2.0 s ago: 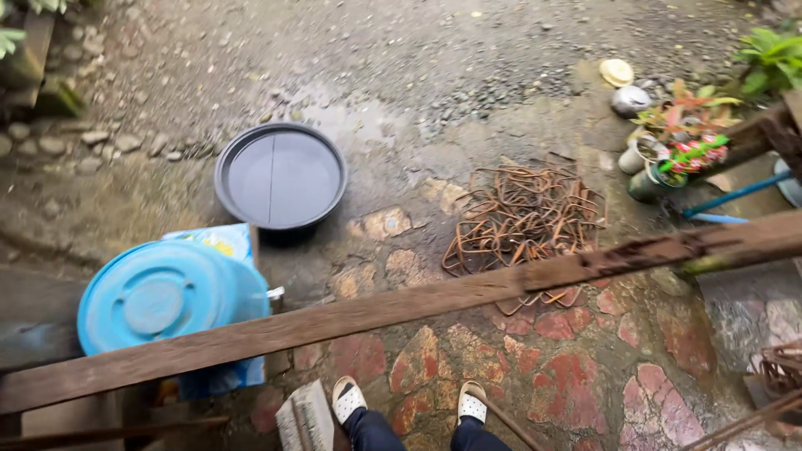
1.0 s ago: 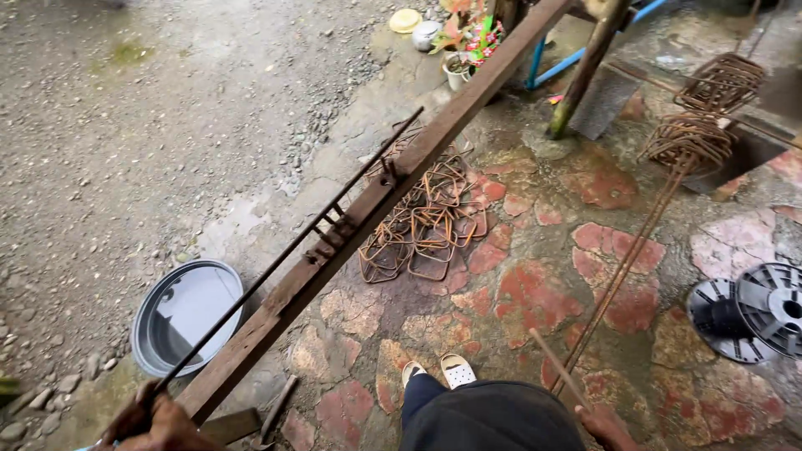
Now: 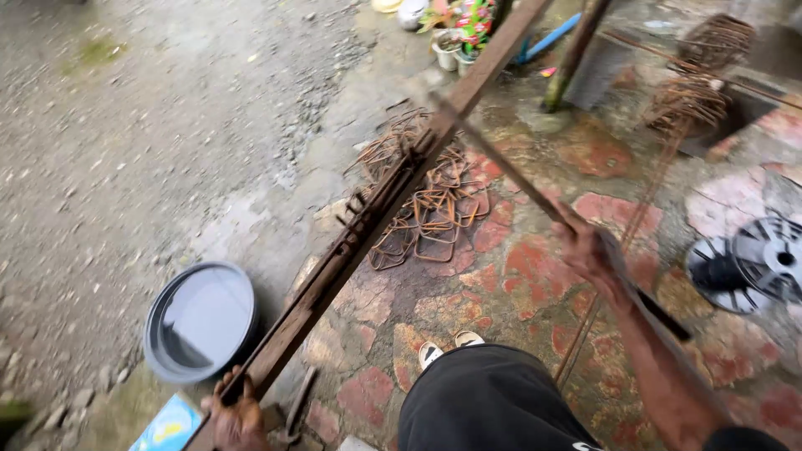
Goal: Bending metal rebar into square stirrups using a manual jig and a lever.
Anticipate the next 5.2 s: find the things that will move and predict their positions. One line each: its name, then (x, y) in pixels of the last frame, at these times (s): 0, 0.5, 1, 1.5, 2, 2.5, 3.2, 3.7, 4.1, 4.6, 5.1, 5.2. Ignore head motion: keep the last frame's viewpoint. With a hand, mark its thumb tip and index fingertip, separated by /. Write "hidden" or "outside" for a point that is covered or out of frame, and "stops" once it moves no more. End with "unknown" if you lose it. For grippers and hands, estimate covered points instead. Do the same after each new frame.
metal pipe lever: (558, 215) (530, 231) (534, 241) (542, 237) (581, 185) (593, 111) (551, 71) (541, 60) (537, 60) (503, 59) stops
rusty rebar rod: (328, 261) (345, 253) (371, 241) (362, 230) (351, 251) (351, 253) (350, 257) (337, 268) stops
right hand: (556, 224)/(558, 198) (527, 245)/(519, 245) (532, 246)/(525, 249) (535, 240)/(529, 225) (585, 194)/(587, 197) (606, 114)/(597, 111) (570, 63)/(562, 59) (556, 50)/(549, 42) (549, 53)/(550, 42) (513, 53)/(507, 44) stops

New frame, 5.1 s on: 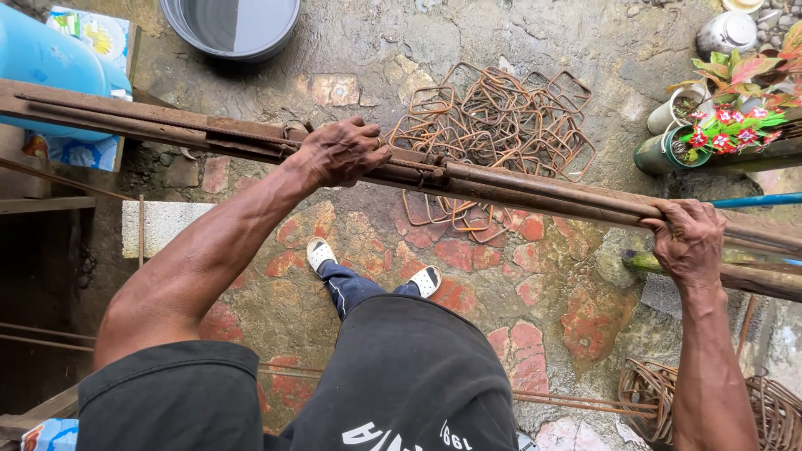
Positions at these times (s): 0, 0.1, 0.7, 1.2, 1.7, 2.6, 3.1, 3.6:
metal pipe lever: (629, 208) (628, 207) (611, 209) (606, 226) (607, 227) hidden hidden (576, 321)
rusty rebar rod: (257, 137) (258, 138) (260, 139) (272, 138) (280, 148) (246, 122) (258, 122) (279, 127)
left hand: (369, 160)/(375, 156) (371, 158)/(375, 156) (368, 154)/(375, 152) (377, 158)/(371, 155) (369, 159)/(365, 157) (209, 158)/(202, 116) (224, 165)/(209, 124) (225, 164)/(209, 120)
right hand: (643, 216)/(651, 201) (643, 219)/(650, 202) (725, 248)/(751, 248) (713, 263)/(722, 266) (717, 252)/(716, 279) unknown

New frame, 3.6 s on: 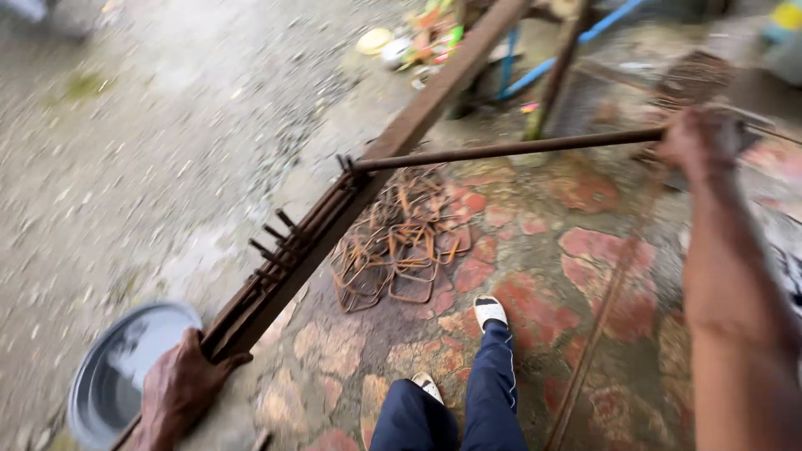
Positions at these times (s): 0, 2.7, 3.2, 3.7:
rusty rebar rod: (251, 288) (245, 331) (258, 323) (248, 332)
left hand: (247, 355)/(204, 350) (267, 358)/(224, 347) (278, 357)/(239, 344) (263, 361)/(231, 332)

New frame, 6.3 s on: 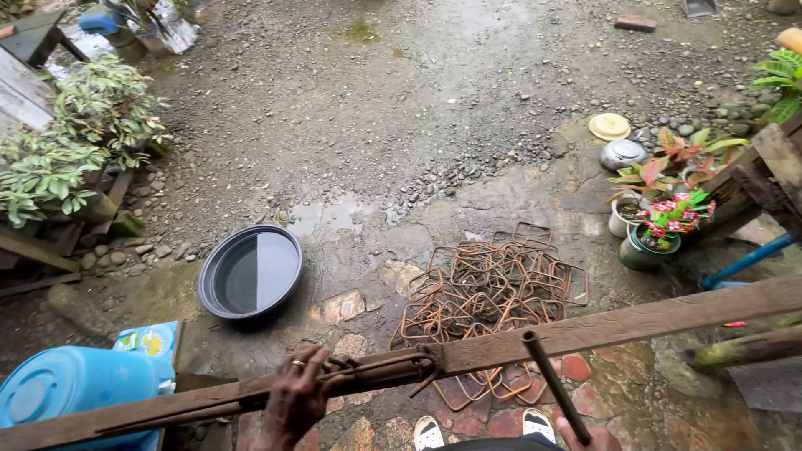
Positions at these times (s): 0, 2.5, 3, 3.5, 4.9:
metal pipe lever: (560, 393) (624, 429) (622, 429) (657, 436) (609, 324)
rusty rebar rod: (269, 393) hidden hidden (310, 407) (397, 364)
right hand: (555, 413)/(576, 445) (610, 427)/(625, 449) (611, 430)/(623, 449) (612, 423)/(623, 442) (608, 337)/(618, 322)

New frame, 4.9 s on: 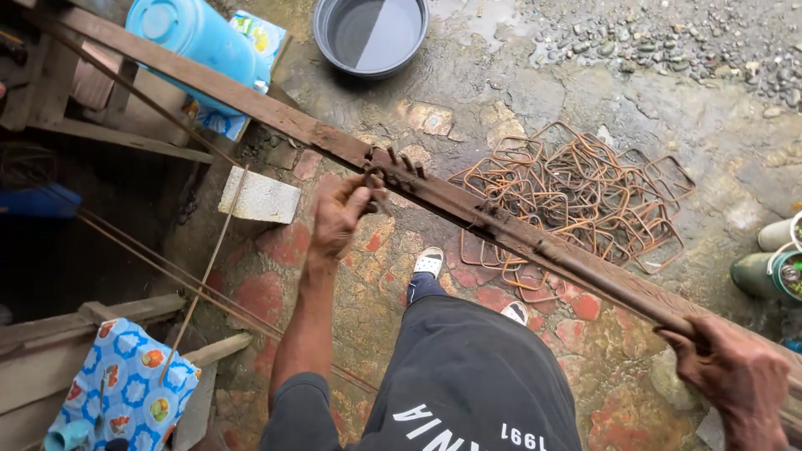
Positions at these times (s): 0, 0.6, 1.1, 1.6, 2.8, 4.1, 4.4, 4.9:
metal pipe lever: (677, 324) (690, 309) (678, 313) (651, 299) (652, 310) (669, 316) stops
rusty rebar rod: (451, 210) (463, 198) (462, 203) (450, 197) stops
left hand: (370, 191)/(377, 181) (404, 196)/(403, 197) (420, 206)/(420, 209) stops
right hand: (663, 332)/(688, 330) (678, 319)/(704, 316) (657, 320)/(678, 304) (605, 289)/(619, 279) (592, 285)/(611, 277) (675, 327)/(690, 321) (673, 330)/(691, 326) (665, 331)/(688, 321)

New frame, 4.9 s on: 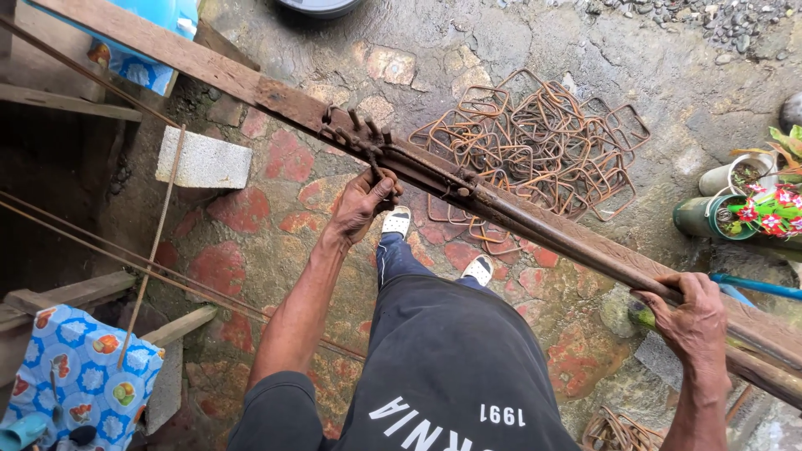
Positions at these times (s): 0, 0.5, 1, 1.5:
metal pipe lever: (639, 279) (623, 275) (601, 262) (609, 263)
left hand: (391, 182)/(394, 182) (384, 190)/(390, 177) (365, 146)/(380, 115) (373, 151)/(388, 138)

